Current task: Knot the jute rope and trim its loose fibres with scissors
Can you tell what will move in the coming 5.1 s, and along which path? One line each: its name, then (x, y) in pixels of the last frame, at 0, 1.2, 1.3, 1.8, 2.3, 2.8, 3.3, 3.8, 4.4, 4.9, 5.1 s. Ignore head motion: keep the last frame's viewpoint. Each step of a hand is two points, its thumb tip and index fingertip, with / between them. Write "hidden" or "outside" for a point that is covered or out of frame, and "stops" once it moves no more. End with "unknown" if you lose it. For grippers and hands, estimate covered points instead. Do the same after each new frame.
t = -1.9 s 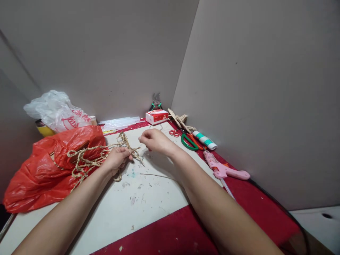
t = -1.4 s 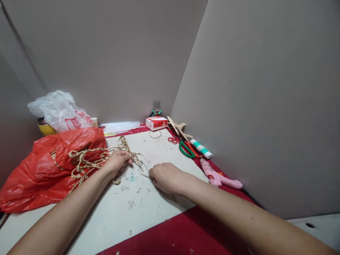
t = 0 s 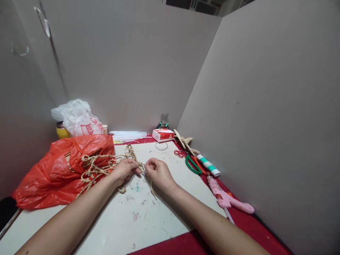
thin jute fibre strand: (150, 183) (153, 188) (153, 188) (152, 168) (156, 191) (156, 191) (157, 186) (146, 164) (158, 158) (153, 166) hidden
right hand: (147, 167)/(147, 170) (164, 175)/(163, 178) (155, 175)/(157, 177) (154, 163)/(154, 165) (144, 167)/(142, 169) (142, 168)/(140, 170) (151, 179)/(151, 184) (153, 169)/(153, 175) (174, 154)/(172, 159) (159, 156)/(160, 162) (151, 168)/(155, 175)

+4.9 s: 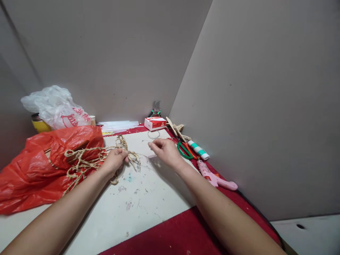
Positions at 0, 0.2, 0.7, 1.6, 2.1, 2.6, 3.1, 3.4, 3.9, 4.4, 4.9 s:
left hand: (129, 151)/(126, 159) (130, 151)/(127, 159) (131, 151)/(127, 160) (129, 153)/(127, 160) (131, 153)/(127, 160) (131, 153)/(130, 158) (131, 153)/(129, 157) (132, 152)/(127, 157) (132, 150)/(128, 154) (132, 149)/(129, 152) (132, 152)/(131, 152)
right hand: (150, 145)/(151, 151) (141, 159)/(146, 165) (145, 161)/(145, 166) (142, 161)/(142, 166) (132, 156)/(136, 161) (132, 156)/(133, 161) (128, 164)/(127, 165) (131, 150)/(135, 156) (127, 159)/(127, 159) (127, 157)/(129, 159) (131, 157)/(129, 160)

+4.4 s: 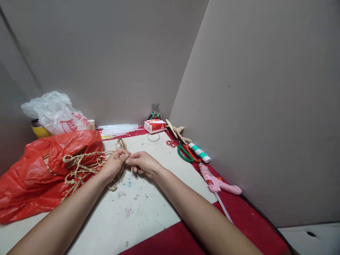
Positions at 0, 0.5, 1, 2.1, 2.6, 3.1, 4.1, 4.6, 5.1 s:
left hand: (131, 154)/(129, 156) (132, 156)/(131, 157) (132, 157)/(131, 157) (126, 171)/(130, 168) (143, 168)/(141, 176) (161, 212)/(164, 216) (145, 231)/(157, 212) (131, 156)/(128, 156) (134, 160)/(131, 166)
right hand: (127, 161)/(128, 164) (131, 162)/(129, 164) (129, 157)/(130, 164) (130, 161)/(135, 164) (131, 161)/(136, 162) (134, 156)/(137, 158) (133, 156)/(137, 159) (133, 157)/(138, 159) (133, 161)/(138, 163)

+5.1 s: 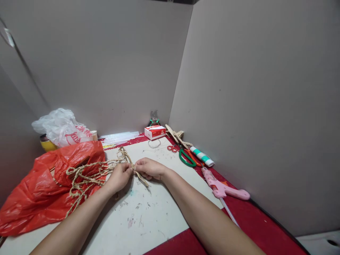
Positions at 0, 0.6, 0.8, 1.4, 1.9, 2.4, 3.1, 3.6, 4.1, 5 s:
right hand: (134, 169)/(139, 171) (136, 169)/(137, 173) (136, 169)/(137, 173) (133, 181)/(135, 186) (131, 167)/(136, 174) (134, 170)/(136, 173) (134, 170)/(136, 170) (134, 169)/(136, 172) (137, 172)/(138, 175) (141, 171)/(142, 174)

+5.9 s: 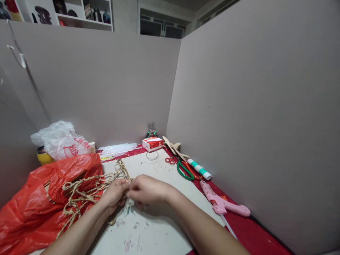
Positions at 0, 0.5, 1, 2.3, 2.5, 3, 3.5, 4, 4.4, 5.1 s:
left hand: (134, 184)/(128, 189) (134, 183)/(132, 188) (136, 181)/(132, 188) (135, 185)/(137, 185) (137, 187)/(138, 183) (133, 182)/(133, 179) (132, 187)/(131, 194) (135, 183)/(129, 192) (134, 183)/(127, 189) (135, 182)/(127, 189)
right hand: (132, 192)/(135, 199) (131, 181)/(134, 188) (130, 182)/(135, 187) (131, 186)/(135, 189) (132, 187)/(135, 188) (134, 185)/(138, 186) (136, 191)/(139, 191) (136, 187)/(137, 191) (131, 187)/(134, 194) (133, 188)/(138, 196)

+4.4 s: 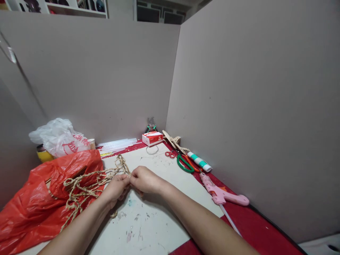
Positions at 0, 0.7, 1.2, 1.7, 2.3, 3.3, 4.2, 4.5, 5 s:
left hand: (134, 177)/(127, 184) (135, 177)/(128, 183) (136, 177)/(132, 183) (135, 183)/(138, 186) (141, 185)/(143, 186) (135, 180)/(134, 182) (136, 177)/(130, 186) (136, 176)/(130, 185) (138, 179)/(132, 187)
right hand: (131, 181)/(135, 188) (133, 183)/(138, 190) (134, 177)/(138, 183) (132, 181)/(138, 183) (133, 183)/(137, 185) (133, 181)/(139, 182) (134, 186)/(138, 185) (134, 183)/(138, 184) (139, 180)/(143, 183)

